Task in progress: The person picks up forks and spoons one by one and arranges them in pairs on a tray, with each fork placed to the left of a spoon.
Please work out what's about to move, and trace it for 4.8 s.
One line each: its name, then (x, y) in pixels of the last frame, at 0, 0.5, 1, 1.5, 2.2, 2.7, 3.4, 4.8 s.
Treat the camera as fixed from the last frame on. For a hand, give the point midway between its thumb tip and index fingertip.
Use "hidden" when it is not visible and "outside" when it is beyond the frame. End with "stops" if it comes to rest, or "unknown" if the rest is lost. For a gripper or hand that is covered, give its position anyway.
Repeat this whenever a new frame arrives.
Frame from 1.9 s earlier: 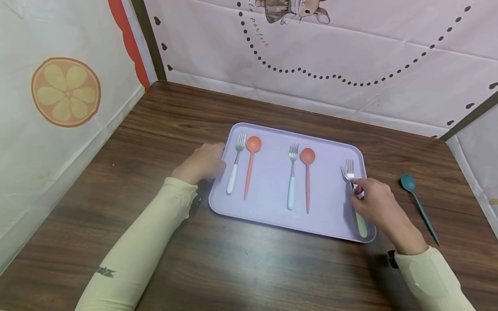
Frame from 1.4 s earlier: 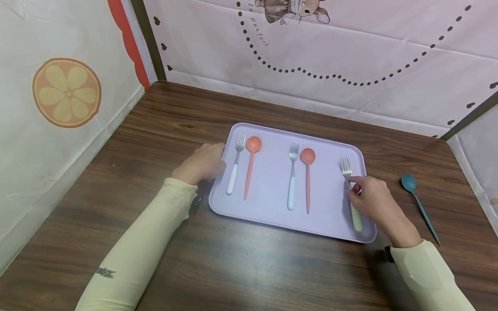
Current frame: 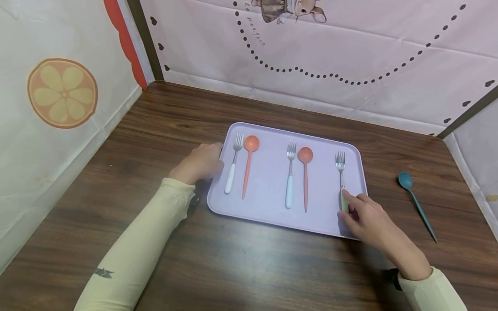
right hand: (329, 202) (328, 201) (328, 200) (335, 205) (340, 205) (348, 203) (357, 205) (373, 204)

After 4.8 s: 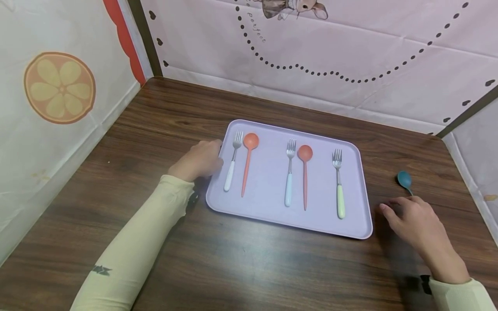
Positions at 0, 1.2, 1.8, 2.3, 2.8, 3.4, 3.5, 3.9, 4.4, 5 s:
dark teal spoon: (416, 202) (416, 202) (415, 203) (411, 204) (406, 205) (393, 202) (392, 202) (386, 200) (380, 199) (375, 196)
right hand: (373, 203) (393, 203) (405, 207) unknown

